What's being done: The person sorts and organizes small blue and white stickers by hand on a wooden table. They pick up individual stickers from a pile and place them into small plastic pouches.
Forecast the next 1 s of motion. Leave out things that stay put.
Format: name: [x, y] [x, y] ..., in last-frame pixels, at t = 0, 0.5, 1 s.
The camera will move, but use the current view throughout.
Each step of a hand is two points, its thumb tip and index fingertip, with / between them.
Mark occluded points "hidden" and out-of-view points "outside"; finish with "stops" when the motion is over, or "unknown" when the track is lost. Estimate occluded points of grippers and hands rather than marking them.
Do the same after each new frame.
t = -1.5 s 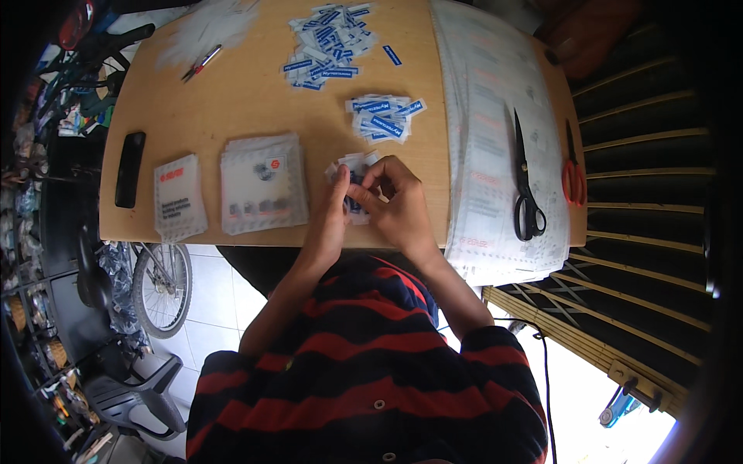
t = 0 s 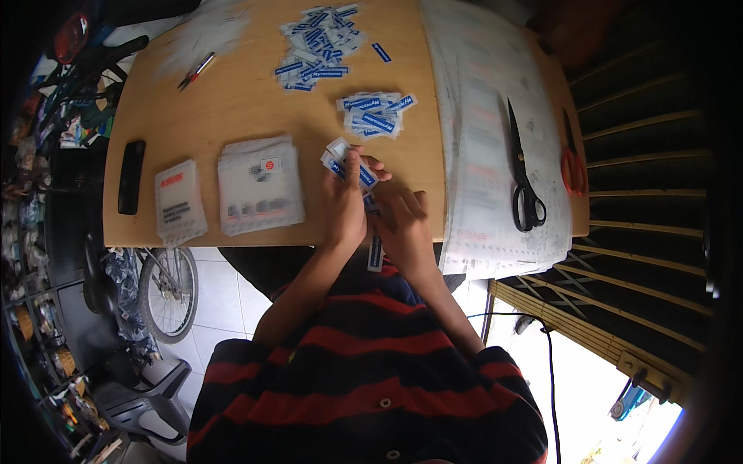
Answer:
bunch of blue and white stickers: [349, 165] [343, 162] [363, 186]
single blue and white sticker: [371, 203] [383, 199] [362, 150]
left hand: [352, 151]/[362, 150] [346, 152]/[358, 149] [362, 164]/[374, 157]
right hand: [375, 215]/[380, 197] [379, 209]/[384, 199] [380, 159]/[378, 144]

